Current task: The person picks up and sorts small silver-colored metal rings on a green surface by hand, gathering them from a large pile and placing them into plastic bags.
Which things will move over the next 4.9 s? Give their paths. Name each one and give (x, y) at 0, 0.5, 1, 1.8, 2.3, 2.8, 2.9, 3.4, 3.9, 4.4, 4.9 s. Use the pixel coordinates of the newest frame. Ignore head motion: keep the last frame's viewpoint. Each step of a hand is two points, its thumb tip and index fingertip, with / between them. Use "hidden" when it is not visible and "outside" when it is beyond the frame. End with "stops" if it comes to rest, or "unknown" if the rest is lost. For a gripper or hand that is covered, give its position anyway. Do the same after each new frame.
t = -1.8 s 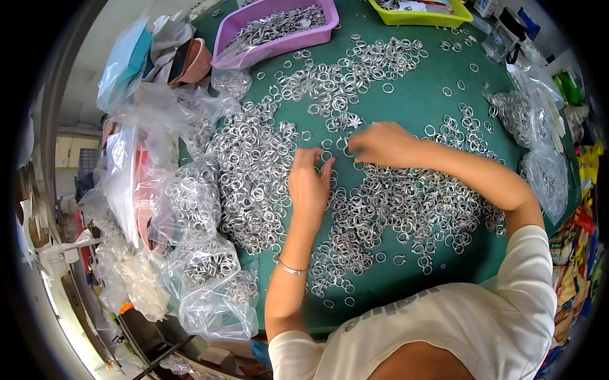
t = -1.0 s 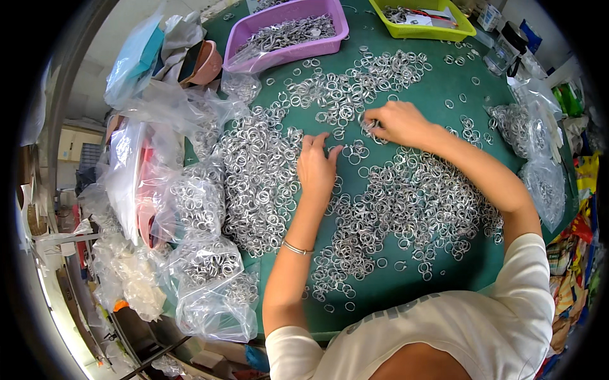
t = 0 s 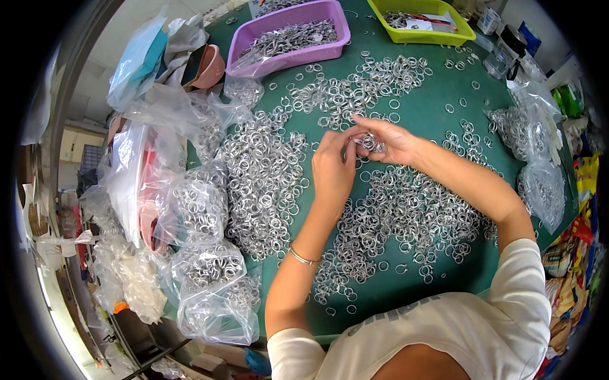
handful of silver rings: (369, 143) (376, 137) (382, 130) (349, 123) (367, 153) (353, 140) (355, 153) (403, 214) (398, 261) (419, 249) hidden
a few silver rings: hidden hidden hidden hidden hidden hidden hidden (339, 249) (363, 281) hidden hidden
left hand: (351, 143)/(352, 132) (344, 135)/(338, 129) (353, 135)/(350, 125) (324, 133)/(319, 132) (316, 148)/(316, 142) (323, 148)/(319, 149) (339, 150)/(335, 150) (322, 233)/(340, 215) (340, 269)/(354, 244) (379, 293)/(358, 267) (329, 253)/(322, 239)
right hand: (355, 116)/(350, 135) (368, 114)/(371, 115) (369, 111)/(363, 116) (342, 128)/(341, 123) (347, 133)/(346, 145) (331, 122)/(332, 140) (339, 122)/(335, 146) (396, 188)/(384, 199) (406, 238)/(391, 242) (427, 227)/(420, 224) (533, 104)/(525, 100)

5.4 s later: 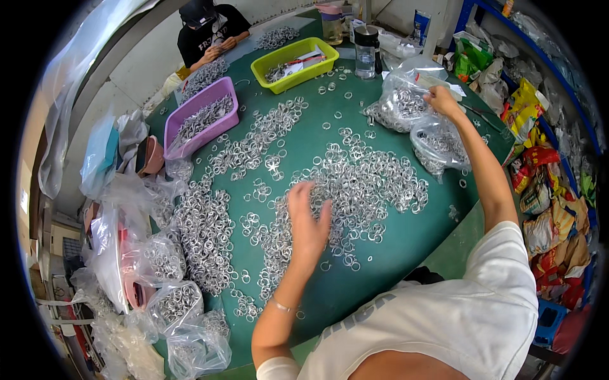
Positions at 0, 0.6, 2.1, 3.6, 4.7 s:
clear plastic bag of rings: (407, 97) (407, 96) (392, 105) stops
small bunch of silver rings: hidden hidden (227, 258) (239, 279) (259, 290)
left hand: (323, 203)/(314, 185) (326, 203)/(319, 185) (230, 262)/(219, 246) (241, 279)/(236, 270) (263, 284)/(259, 280)
right hand: (423, 98)/(431, 99) (430, 88)/(435, 87) (275, 229)/(276, 219) (256, 236)/(252, 229) (255, 276)/(259, 276)

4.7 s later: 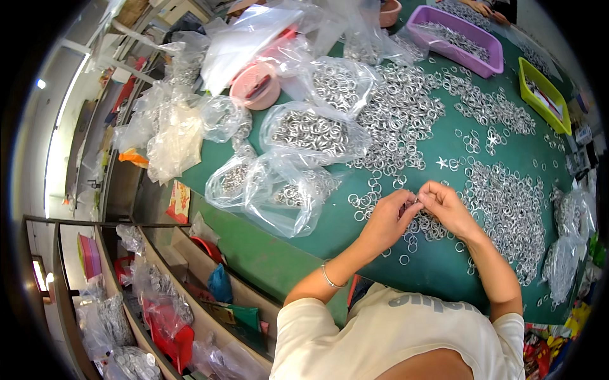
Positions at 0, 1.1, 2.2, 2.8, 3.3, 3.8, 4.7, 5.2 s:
handful of silver rings: hidden (482, 206) (507, 179) (495, 190) hidden hidden (490, 217) (486, 220)
left hand: (417, 206)/(416, 200) (248, 76)/(250, 63) (449, 157)/(453, 153) (445, 175)/(448, 165) (440, 173)/(442, 178) (432, 204)/(440, 203) (436, 185)/(433, 178) (414, 207)/(425, 205)
right hand: (421, 194)/(419, 197) (491, 191)/(481, 187) (504, 172)/(500, 163) (494, 182)/(489, 180) (460, 227)/(462, 222) (466, 212)/(471, 209) (488, 208)/(480, 204) (458, 224)/(461, 219)

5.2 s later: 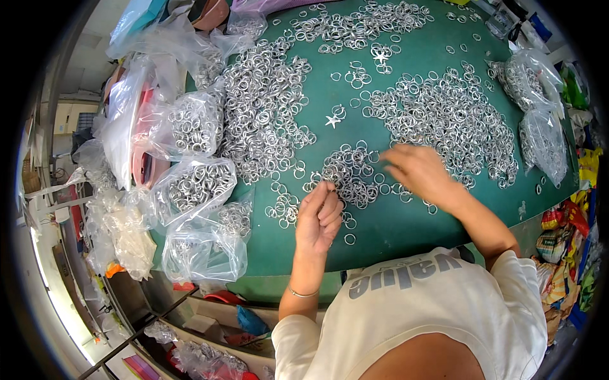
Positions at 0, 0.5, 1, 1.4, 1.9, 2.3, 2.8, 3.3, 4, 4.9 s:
handful of silver rings: (419, 151) (419, 153) (408, 164) (393, 187) (422, 180) (407, 181) (397, 194) (395, 168) (393, 177) hidden
handful of silver rings: hidden hidden hidden hidden hidden (338, 218) (377, 241) (376, 253) (368, 257) hidden
left hand: (324, 188)/(333, 180) (336, 188)/(344, 177) (347, 192)/(343, 182) (328, 188)/(328, 179) (358, 176)/(354, 172) (327, 198)/(335, 212) (375, 215)/(388, 218) (387, 235)/(396, 229) (380, 237)/(388, 231) (363, 209)/(366, 204)
right hand: (391, 170)/(391, 163) (404, 155)/(405, 152) (396, 174)/(389, 167) (388, 195)/(392, 186) (412, 161)/(406, 169) (412, 150)/(392, 162) (375, 212)/(363, 195) (394, 182)/(387, 167) (383, 180)/(383, 175) (381, 201)/(381, 206)

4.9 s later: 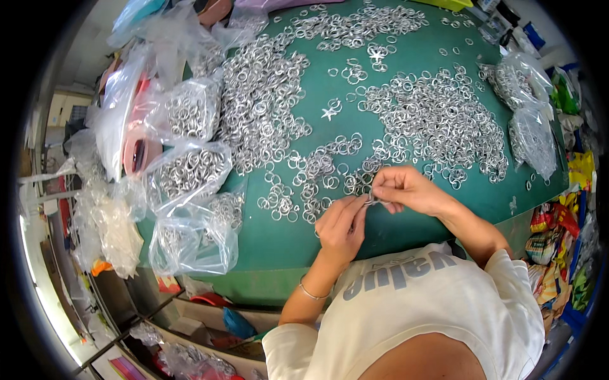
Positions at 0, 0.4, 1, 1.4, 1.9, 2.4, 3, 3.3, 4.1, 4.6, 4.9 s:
handful of silver rings: hidden hidden hidden hidden hidden (342, 114) (343, 106) (342, 124) (343, 131) (312, 134) (342, 141)
small bunch of silver rings: hidden hidden hidden hidden (398, 85) (401, 80) (405, 75) (419, 82) (408, 94) (381, 107) (391, 111)
left hand: (358, 200)/(361, 193) (334, 157)/(339, 144) (355, 105)/(358, 99) (344, 147)/(348, 141) (365, 100)/(361, 91) (360, 107)/(358, 112) (364, 102)/(365, 100) (352, 101)/(357, 97) (352, 126)/(350, 124) (332, 124)/(334, 127) (367, 135)/(361, 132)
right hand: (376, 192)/(376, 197) (381, 132)/(385, 103) (384, 80)/(385, 73) (415, 108)/(412, 102) (396, 89)/(387, 80) (379, 88)/(382, 82) (399, 81)/(398, 79) (409, 74)/(401, 77) (394, 99)/(390, 99) (380, 109)/(375, 108) (376, 113)/(372, 115)

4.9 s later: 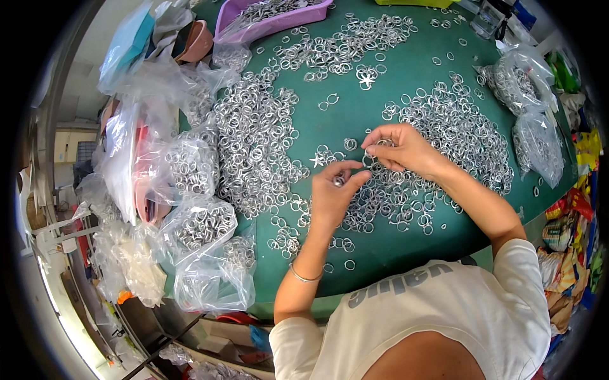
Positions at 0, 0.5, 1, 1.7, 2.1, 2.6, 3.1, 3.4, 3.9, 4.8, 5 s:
handful of silver rings: (339, 180) (305, 183) (306, 197) (381, 197) (384, 203) (379, 220) (385, 225) (376, 228) (379, 227) (378, 217) (373, 215)
small bunch of silver rings: (384, 144) (399, 148) hidden hidden hidden hidden hidden hidden hidden hidden hidden
left hand: (363, 172)/(357, 168) (326, 172)/(327, 172) (285, 176)/(306, 172) (375, 172)/(391, 164) (381, 176)/(393, 184) (375, 195)/(386, 192) (385, 201)/(397, 197) (380, 204)/(389, 198) (381, 200)/(392, 193) (380, 190)/(390, 183) (378, 189)/(387, 182)
right hand: (369, 149)/(366, 151) (387, 128)/(383, 142) (369, 135)/(360, 145) (394, 158)/(390, 154) (423, 125)/(427, 99) (435, 195)/(428, 177) (395, 145)/(390, 124) (408, 184)/(403, 175) (388, 118)/(387, 110) (386, 63)/(382, 58) (389, 57)/(387, 56)

